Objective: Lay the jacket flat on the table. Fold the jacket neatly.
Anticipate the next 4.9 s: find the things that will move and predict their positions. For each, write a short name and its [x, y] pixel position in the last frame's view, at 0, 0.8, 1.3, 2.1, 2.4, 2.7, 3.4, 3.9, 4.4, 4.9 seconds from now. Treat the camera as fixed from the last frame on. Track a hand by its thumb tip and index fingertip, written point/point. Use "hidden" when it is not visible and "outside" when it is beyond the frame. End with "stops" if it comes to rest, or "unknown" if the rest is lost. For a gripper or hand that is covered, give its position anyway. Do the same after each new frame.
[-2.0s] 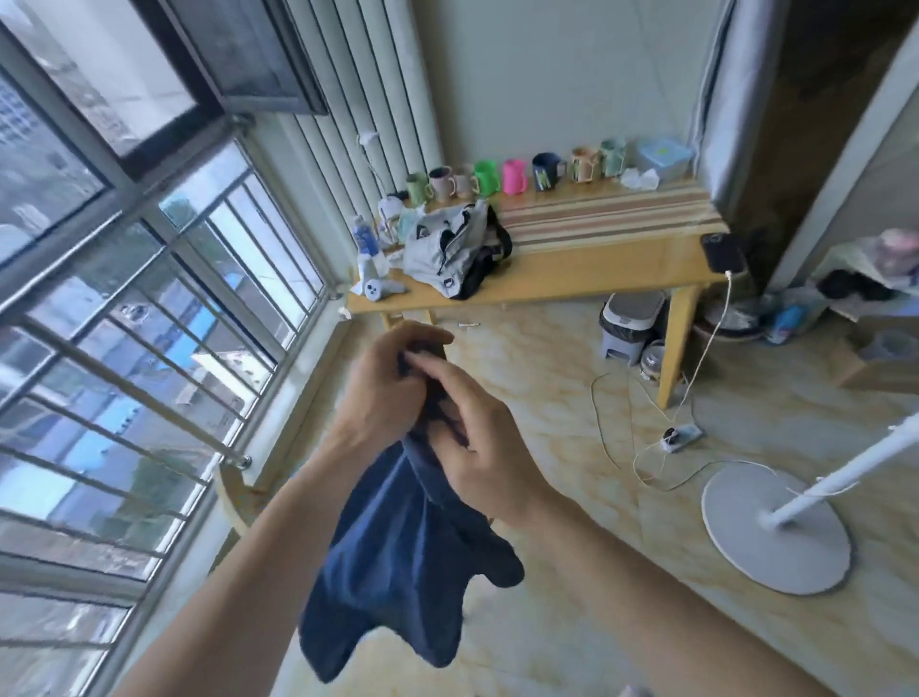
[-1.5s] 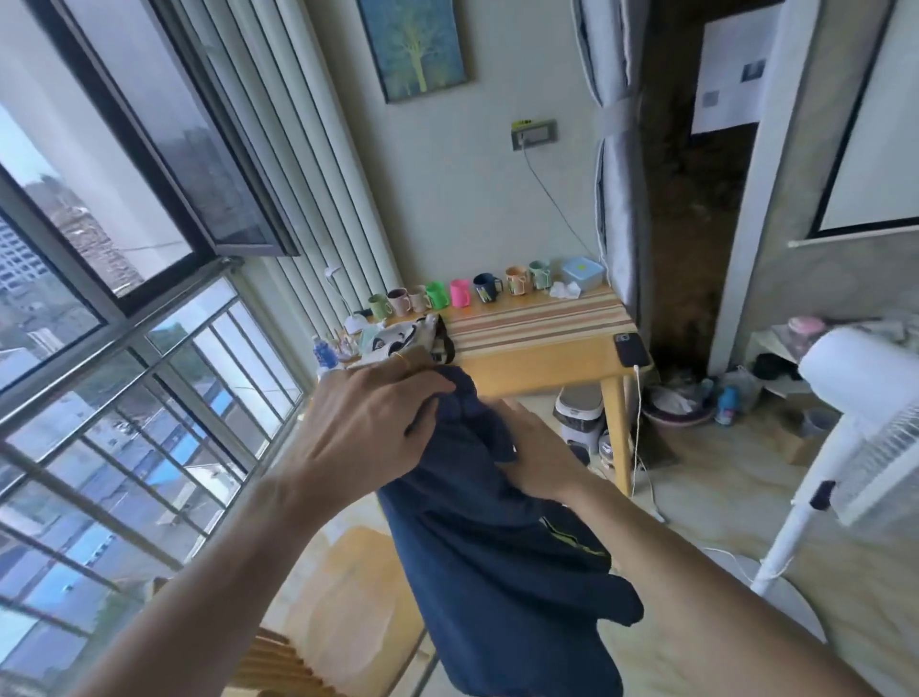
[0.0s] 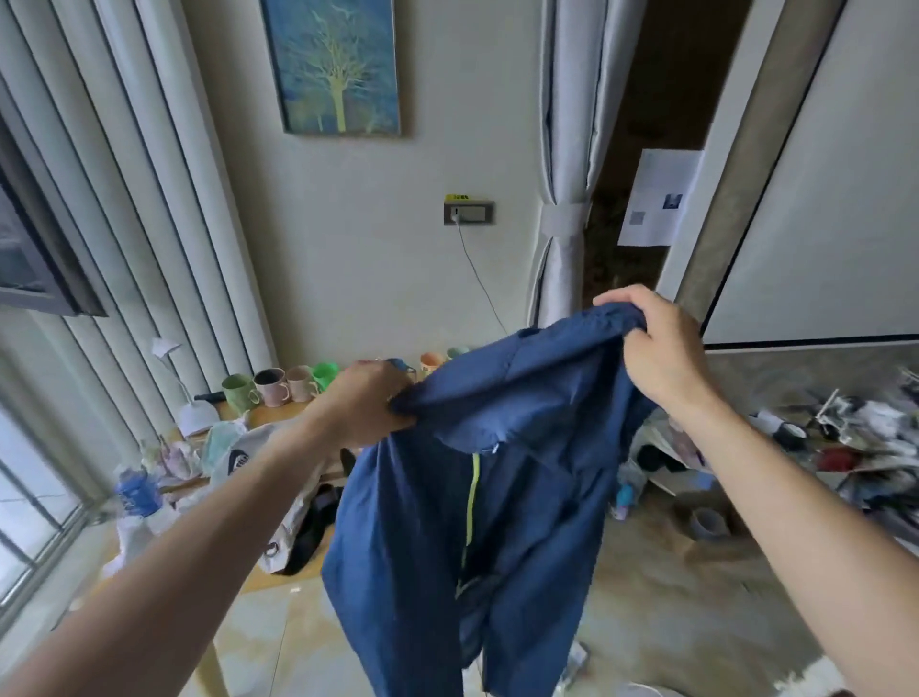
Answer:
navy blue hooded jacket: [481, 496] [465, 365] [403, 371] [393, 445] [418, 428] [429, 447] [436, 453] [427, 407] [420, 443] [424, 433]
left hand: [411, 410]/[396, 404] [354, 345]/[363, 331] [314, 356]/[331, 349] [313, 414]/[315, 410] [314, 409]/[322, 393] [375, 405]/[373, 386] [480, 439]/[475, 430] [441, 400]/[442, 393] [389, 423]/[362, 422] [366, 404]/[366, 399]
right hand: [641, 335]/[599, 302] [533, 219]/[524, 209] [434, 265]/[436, 260] [460, 430]/[467, 423] [509, 387]/[510, 389] [524, 398]/[533, 393] [538, 467]/[541, 473] [461, 377]/[450, 374] [472, 417]/[485, 410] [475, 417]/[481, 407]

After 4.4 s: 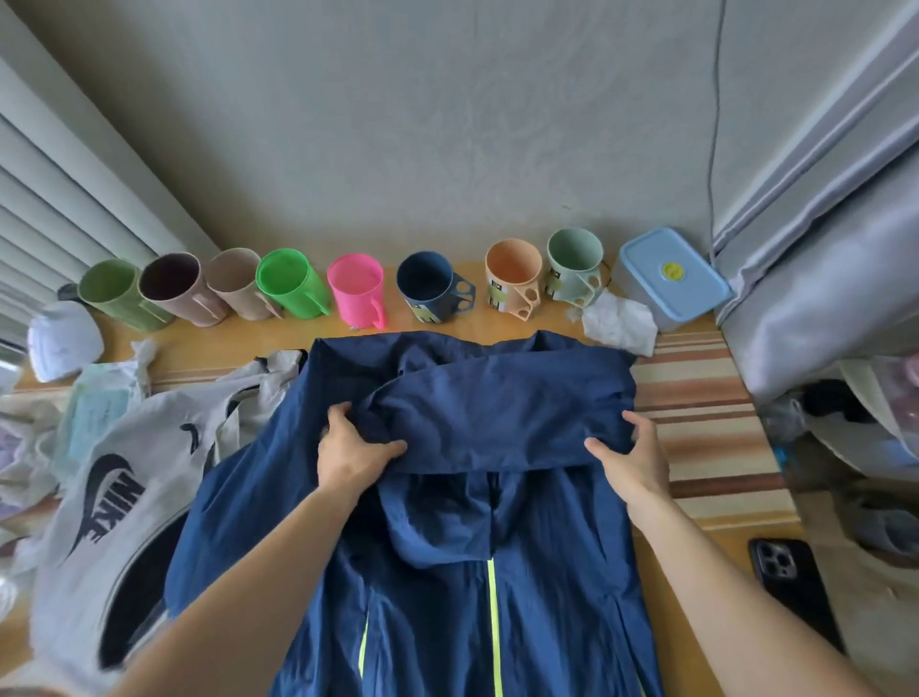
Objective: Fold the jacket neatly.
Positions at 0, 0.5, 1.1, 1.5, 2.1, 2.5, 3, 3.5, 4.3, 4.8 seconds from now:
navy blue hooded jacket: [467, 517] [480, 527] [486, 555] [502, 545] [506, 512] [500, 518] [486, 562] [504, 609] outside outside
left hand: [405, 439]/[354, 412] [354, 397]/[357, 380] [212, 517]/[217, 533] [310, 461]/[309, 453] [327, 470]/[372, 408] [400, 471]/[408, 402] [432, 611]/[434, 543] outside outside outside
right hand: [588, 439]/[618, 416] [599, 452]/[615, 420] [264, 609]/[272, 606] [531, 390]/[547, 388] [632, 447]/[629, 403] [627, 470]/[616, 425] [574, 625]/[590, 574] outside outside outside

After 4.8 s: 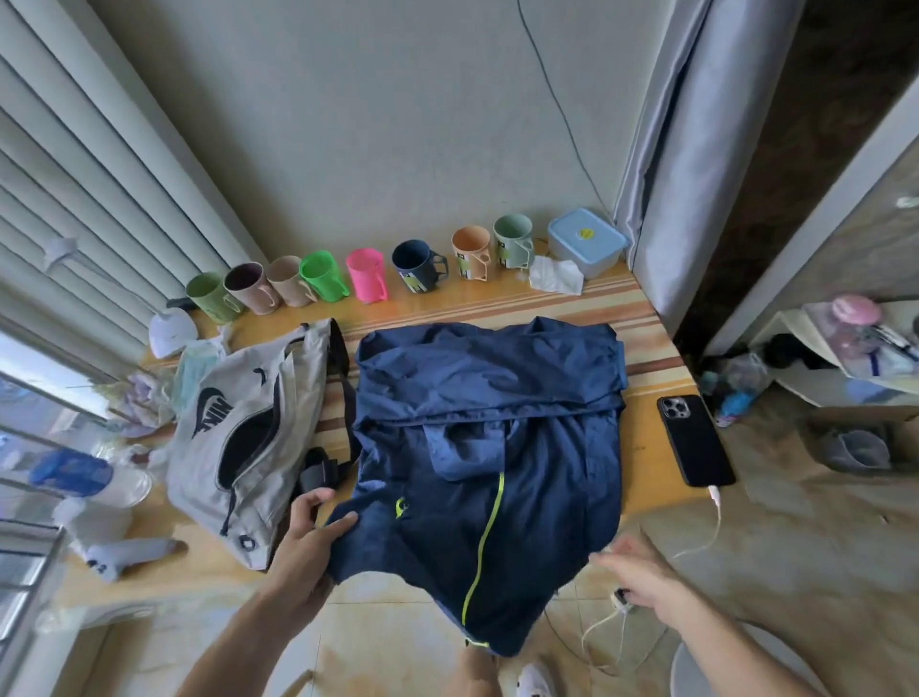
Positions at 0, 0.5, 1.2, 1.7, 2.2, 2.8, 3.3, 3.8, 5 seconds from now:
navy blue hooded jacket: [488, 460] [493, 400] [474, 358] [485, 362] [539, 322] [548, 346] [544, 360] [523, 369] [566, 359]
left hand: [355, 522]/[349, 501] [385, 363]/[394, 366] [356, 336]/[353, 354] [402, 386]/[380, 393] [573, 284]/[565, 304] [508, 388]/[530, 353] [488, 411]/[522, 399] [472, 353]/[464, 380] [564, 381]/[576, 350]
right hand: [590, 557]/[608, 552] [603, 471]/[597, 469] [587, 314]/[596, 308] [473, 380]/[477, 351] [600, 306]/[578, 313] [562, 383]/[565, 350] [554, 387]/[549, 357] [546, 379]/[553, 377] [587, 355]/[600, 333]

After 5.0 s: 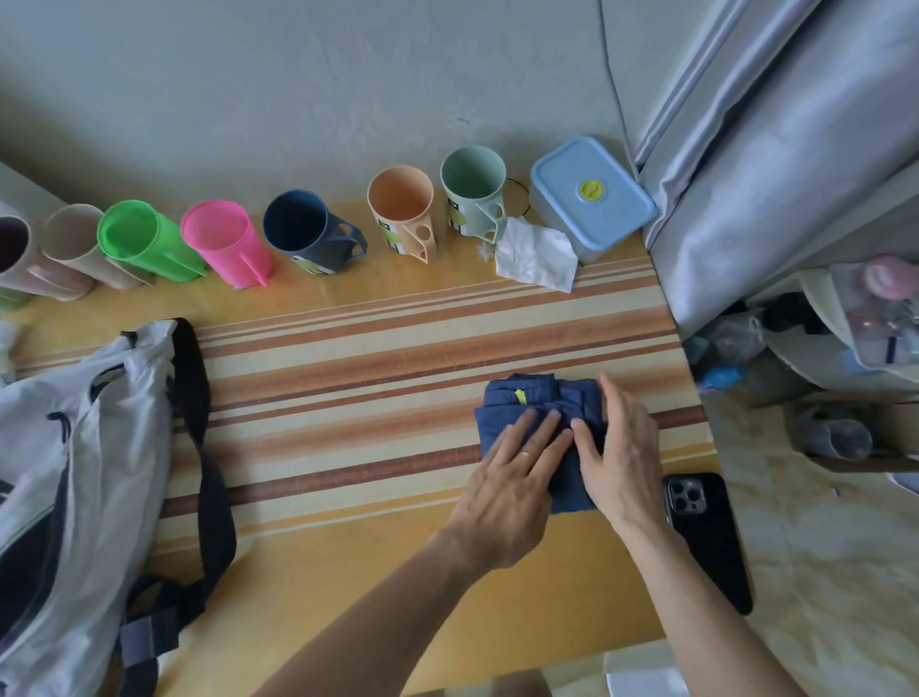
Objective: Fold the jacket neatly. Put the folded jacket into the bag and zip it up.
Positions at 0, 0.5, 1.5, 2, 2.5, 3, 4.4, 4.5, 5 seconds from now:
navy blue hooded jacket: [543, 438] [540, 440] [121, 528] outside outside outside hidden hidden hidden
light grey Nike waist bag: [75, 503] [75, 503] [75, 503] [81, 532] [44, 523] [86, 517] [121, 504] [125, 505] [57, 534]
left hand: [537, 482]/[559, 426] [549, 463]/[525, 403] [22, 540]/[34, 519] outside outside outside outside outside outside
right hand: [574, 424]/[597, 384] [558, 439]/[563, 395] [152, 501]/[161, 418] outside outside outside [8, 380]/[38, 366] [17, 382]/[40, 370] outside

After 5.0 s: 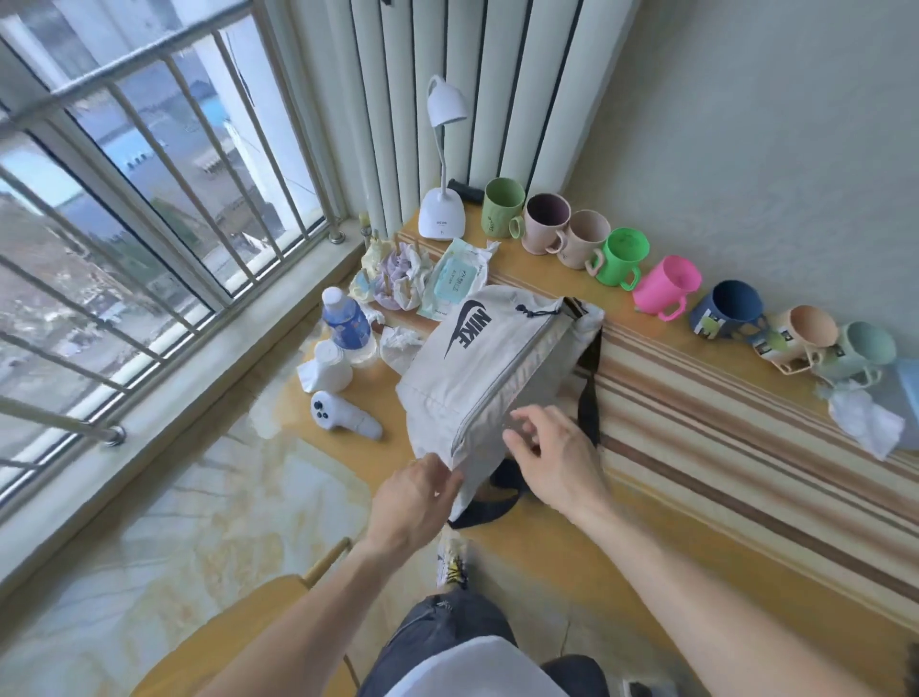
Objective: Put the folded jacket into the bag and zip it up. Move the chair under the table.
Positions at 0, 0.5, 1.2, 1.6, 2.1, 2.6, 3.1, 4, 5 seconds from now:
wooden spindle-back chair: [237, 639] [237, 639] [237, 639] outside outside outside outside outside [494, 619]
left hand: [460, 467]/[445, 479] outside outside outside outside outside outside outside [422, 589]/[437, 570]
right hand: [509, 430]/[512, 418] outside outside outside outside outside outside outside outside/[588, 694]

